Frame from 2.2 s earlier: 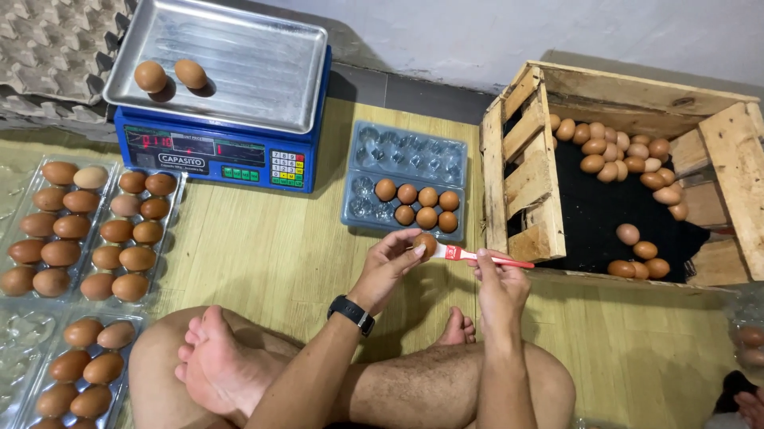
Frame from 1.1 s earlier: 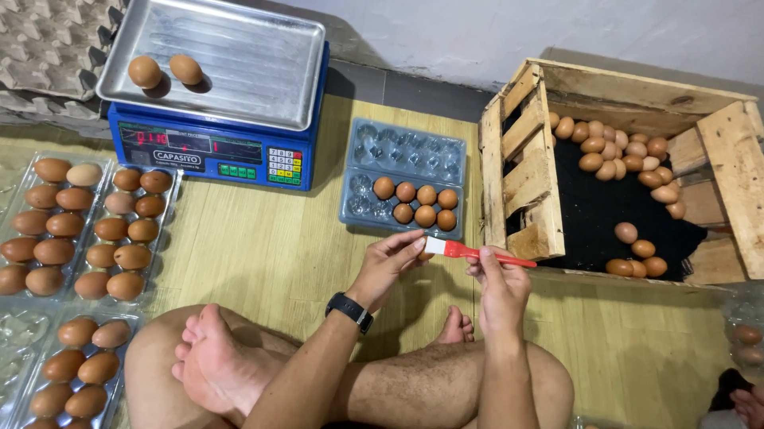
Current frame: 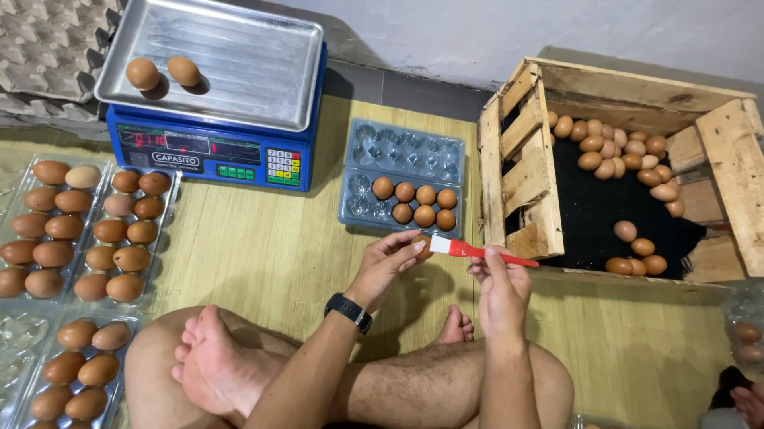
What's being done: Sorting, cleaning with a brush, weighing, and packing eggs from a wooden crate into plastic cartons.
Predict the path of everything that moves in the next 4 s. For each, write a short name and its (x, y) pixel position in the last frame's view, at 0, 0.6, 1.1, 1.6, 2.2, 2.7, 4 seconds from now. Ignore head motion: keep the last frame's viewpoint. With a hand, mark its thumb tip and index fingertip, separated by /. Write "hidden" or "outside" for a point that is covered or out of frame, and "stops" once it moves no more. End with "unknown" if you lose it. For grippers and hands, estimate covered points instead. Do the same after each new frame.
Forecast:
right hand: (489, 249)/(486, 245) (481, 249)/(479, 248) (484, 248)/(481, 248) (486, 249)/(482, 246) (483, 248)/(480, 247) (485, 247)/(481, 247) (473, 252)/(471, 252)

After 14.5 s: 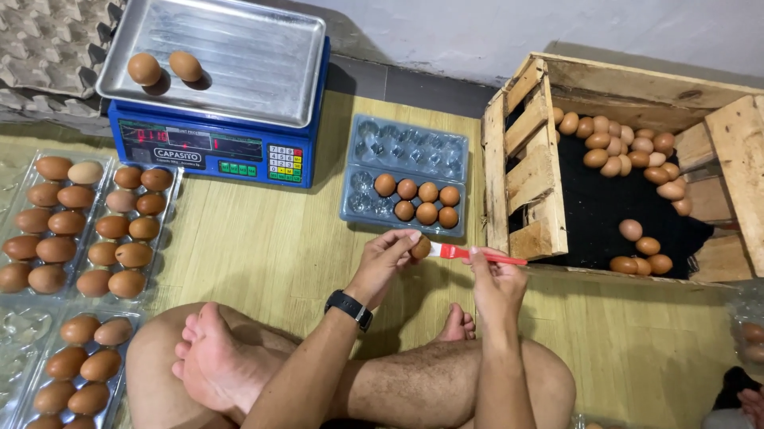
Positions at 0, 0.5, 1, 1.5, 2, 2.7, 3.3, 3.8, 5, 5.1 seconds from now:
brown egg: (419, 247) (418, 248) (420, 249) (421, 250) (416, 242) (420, 242) (416, 242) (419, 243) (389, 205) (389, 205)
left hand: (420, 234)/(420, 231) (421, 236)/(422, 234) (419, 234)/(420, 233) (425, 239)/(425, 237) (422, 236)/(421, 225) (411, 228)/(413, 225) (420, 235)/(418, 225) (435, 252)/(425, 230) (265, 90)/(240, 85) (218, 65)/(184, 53)
right hand: (472, 256)/(471, 253) (476, 250)/(476, 248) (474, 251)/(472, 249) (478, 249)/(477, 247) (487, 246)/(483, 244) (473, 251)/(474, 249) (476, 247)/(475, 247) (481, 249)/(480, 249) (481, 245)/(471, 254) (471, 245)/(464, 253)

